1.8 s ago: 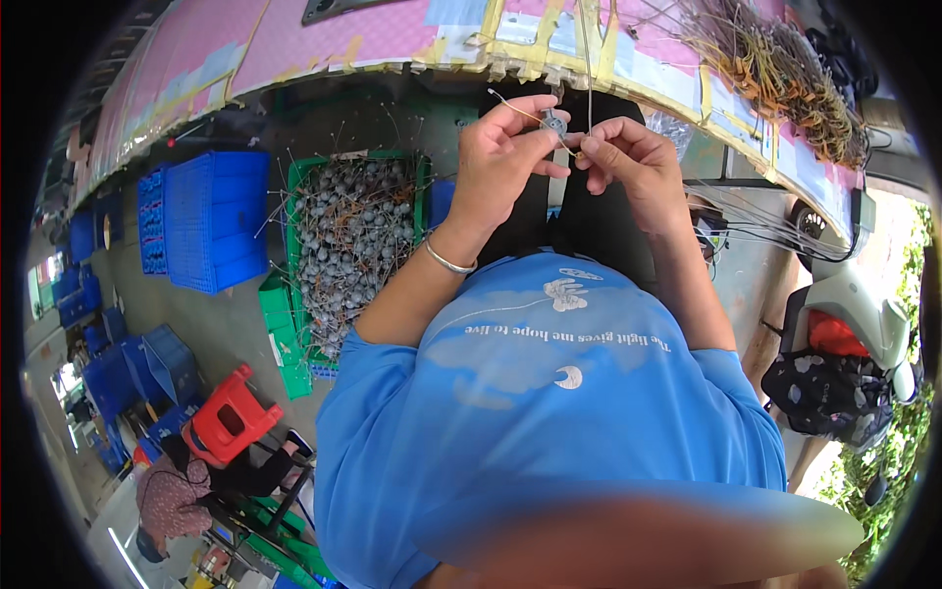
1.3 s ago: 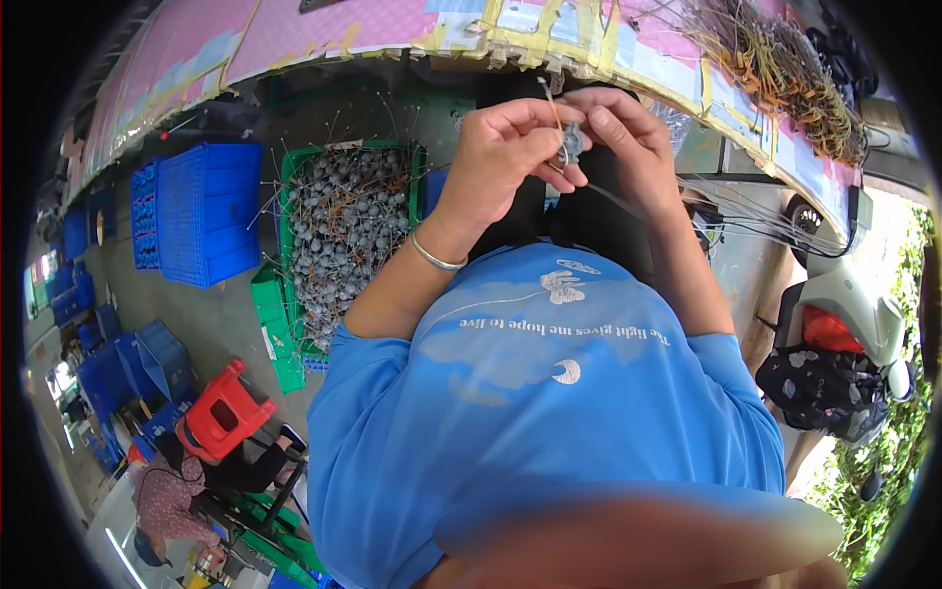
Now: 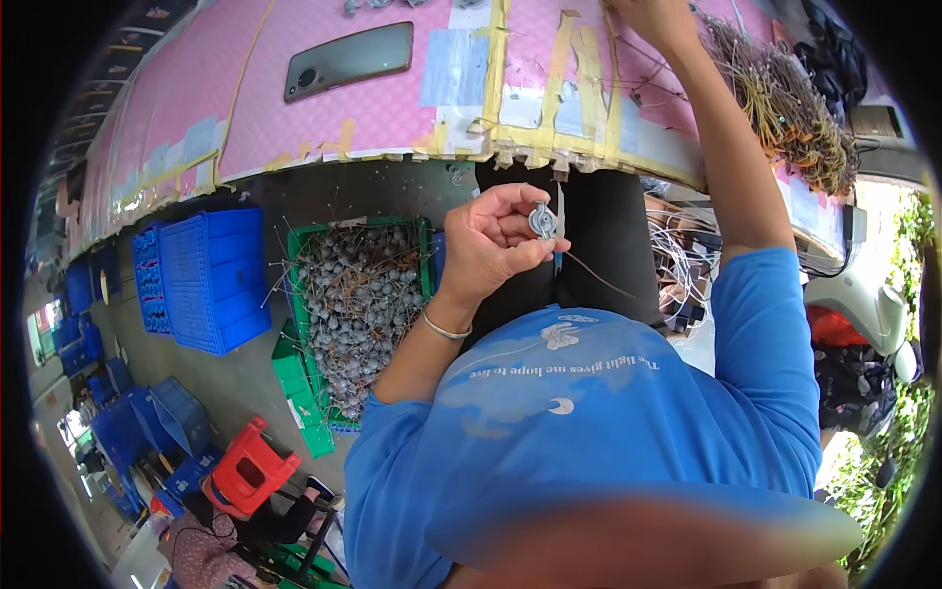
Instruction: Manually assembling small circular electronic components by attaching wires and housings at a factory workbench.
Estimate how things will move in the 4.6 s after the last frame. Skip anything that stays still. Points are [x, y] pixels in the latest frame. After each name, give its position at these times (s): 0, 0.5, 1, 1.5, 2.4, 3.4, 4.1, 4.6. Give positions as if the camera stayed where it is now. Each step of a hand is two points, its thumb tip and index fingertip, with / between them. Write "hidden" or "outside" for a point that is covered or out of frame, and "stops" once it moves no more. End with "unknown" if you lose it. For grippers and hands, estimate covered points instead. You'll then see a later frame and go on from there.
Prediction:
grey round housing base: [543, 222] [556, 237] [551, 223] [560, 230] [591, 207] [530, 264] hidden hidden
thin wire with end tips: [592, 274] [608, 250] [591, 234] [520, 194] [602, 164] [558, 242] hidden hidden
grey domed housing cap: hidden [597, 6] [569, 187] [570, 225] [593, 200] [536, 261] hidden hidden
left hand: [551, 239]/[545, 193] [560, 260]/[556, 213] [563, 246]/[549, 196] [561, 246]/[561, 211] [597, 227]/[597, 181] [527, 282]/[521, 254] [292, 204]/[271, 187] outside
right hand: outside [607, 4]/[619, 13] [581, 203]/[572, 175] [577, 242]/[574, 226] [614, 198]/[588, 173] [577, 232]/[555, 225] [542, 229]/[527, 223] [591, 208]/[579, 197]

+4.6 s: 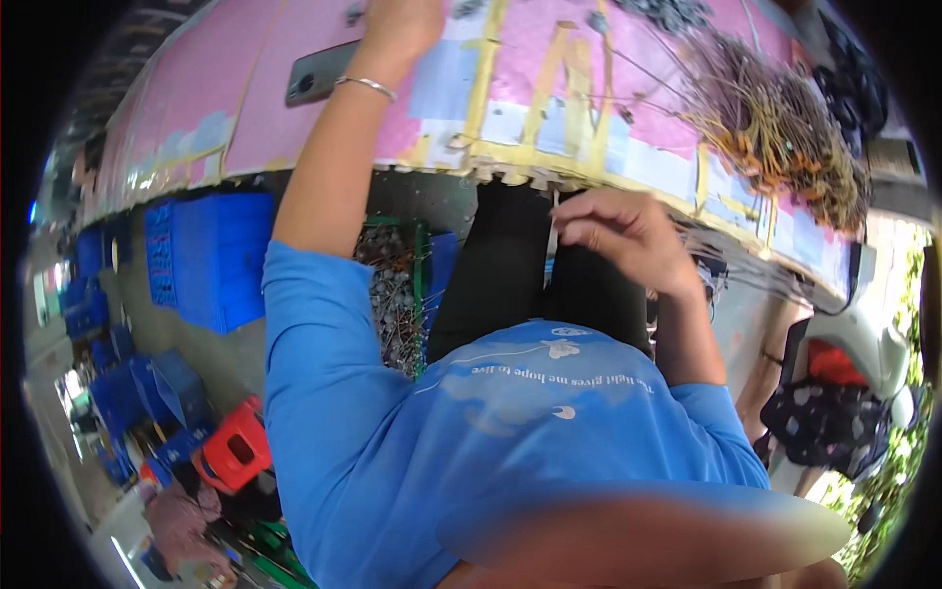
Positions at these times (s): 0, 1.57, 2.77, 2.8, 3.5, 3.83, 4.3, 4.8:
grey round housing base: hidden [537, 225] [561, 266] [562, 263] [526, 256] [526, 250] [531, 234] [534, 251]
thin wire with end tips: hidden [548, 249] [565, 288] [565, 285] [567, 286] [569, 284] [539, 249] [504, 210]
grey domed housing cap: hidden hidden hidden hidden hidden [632, 22] [548, 227] [542, 247]
left hand: [428, 3]/[427, 2] [533, 239]/[541, 200] [553, 261]/[561, 241] [554, 266]/[563, 241] [527, 279]/[530, 232] [531, 277]/[532, 228] [542, 257]/[528, 210] [537, 259]/[537, 235]
right hand: [572, 229]/[561, 217] [573, 244]/[557, 241] [576, 219]/[566, 222] [575, 218]/[565, 221] [611, 20]/[602, 9] [632, 36]/[629, 26] [563, 244]/[552, 214] [553, 257]/[545, 235]

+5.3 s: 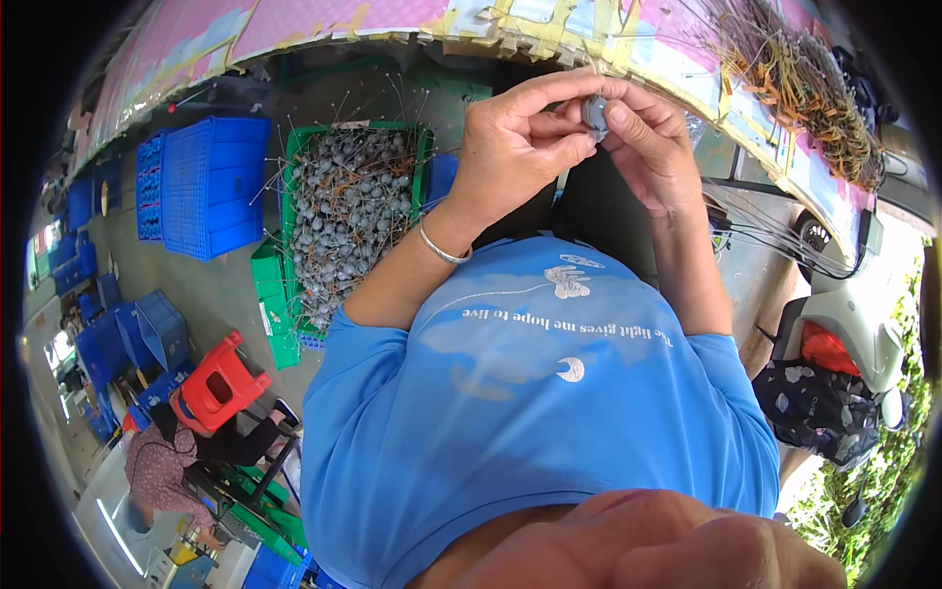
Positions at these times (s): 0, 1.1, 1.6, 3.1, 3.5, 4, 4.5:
grey round housing base: [593, 118] [547, 131] [399, 136] hidden hidden hidden hidden
thin wire with end tips: [592, 62] [591, 130] [443, 189] hidden hidden hidden hidden
grey domed housing cap: [596, 112] [553, 131] [400, 133] hidden hidden hidden hidden
grey round housing base: hidden hidden hidden hidden [503, 27] [557, 99] [543, 92]
thin wire with end tips: hidden hidden hidden [722, 79] [663, 73] [534, 117] [572, 133]
left hand: [589, 144]/[594, 84] [540, 142]/[534, 118] [396, 152]/[391, 136] outside [518, 37]/[518, 8] [554, 118]/[562, 79] [534, 89]/[546, 68]
right hand: [616, 107]/[583, 87] [576, 137]/[563, 111] [513, 125]/[495, 113] [721, 100]/[729, 91] [684, 78]/[683, 70] [569, 128]/[574, 118] [588, 135]/[595, 121]

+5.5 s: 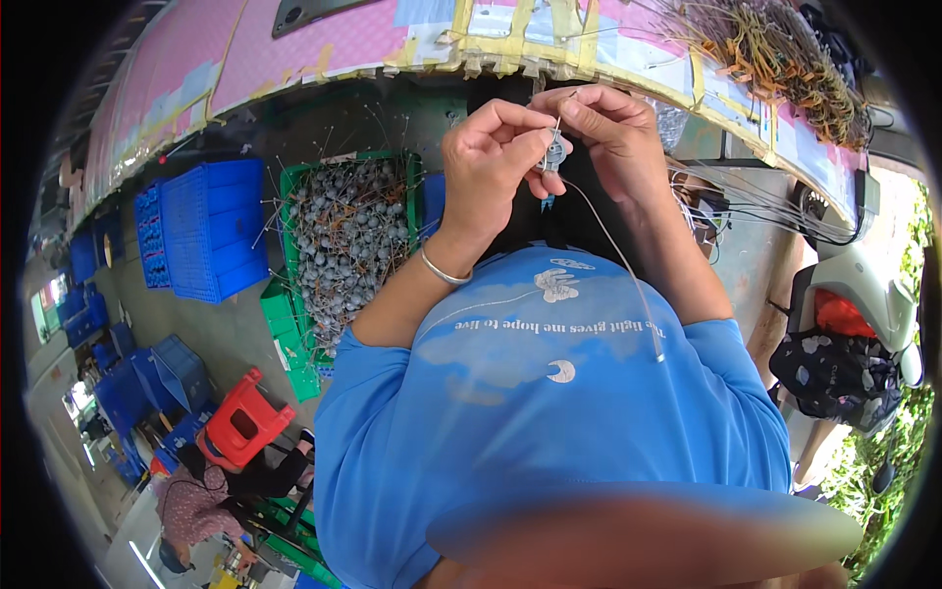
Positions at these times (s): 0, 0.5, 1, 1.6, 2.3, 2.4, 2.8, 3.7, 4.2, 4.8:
grey round housing base: [553, 152] [540, 133] [552, 167] [552, 192] [504, 129] [507, 127] [512, 134] [534, 117] [472, 141] hidden
thin wire with end tips: [577, 191] [613, 157] [598, 177] [598, 205] [454, 93] [458, 93] [474, 100] [553, 80] [500, 116] hidden
grey domed housing cap: hidden hidden hidden hidden [524, 107] [524, 116] [520, 129] [538, 112] [475, 137] hidden
left hand: [543, 138]/[557, 132] [546, 156]/[544, 108] [552, 191]/[554, 146] [557, 216]/[557, 172] [518, 150]/[498, 104] [522, 151]/[502, 104] [515, 148]/[511, 111] [541, 138]/[518, 100] [464, 159]/[452, 143] [261, 145]/[254, 137]
right hand: [572, 108]/[563, 106] [557, 60]/[548, 56] outside outside [544, 119]/[533, 94] [545, 131]/[532, 105] [538, 140]/[527, 125] [555, 105]/[538, 92] [530, 118]/[517, 112] [505, 186]/[496, 183]

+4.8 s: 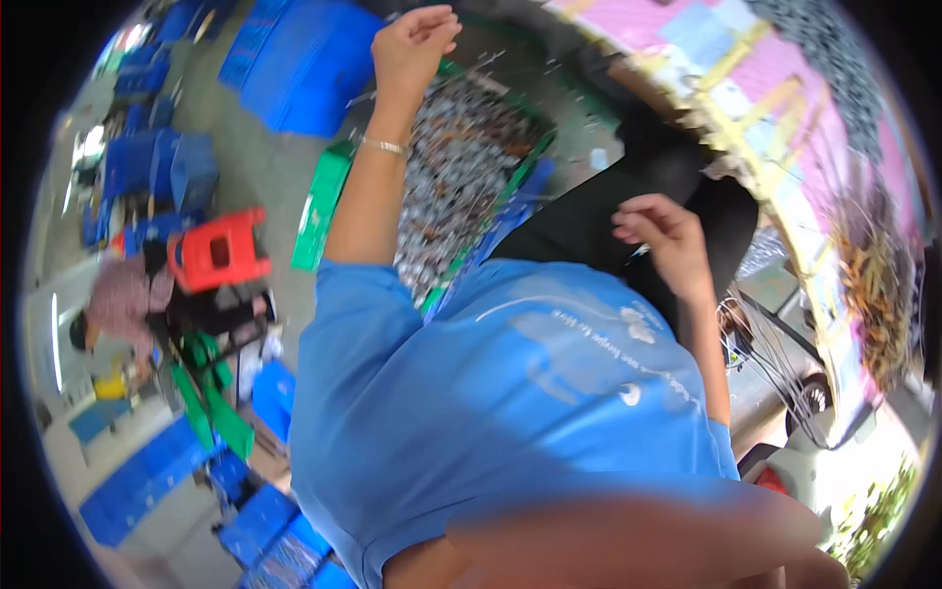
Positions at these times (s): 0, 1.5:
left hand: [452, 24]/[447, 13] [687, 183]/[695, 158]
right hand: [627, 219]/[621, 211] [877, 253]/[876, 249]

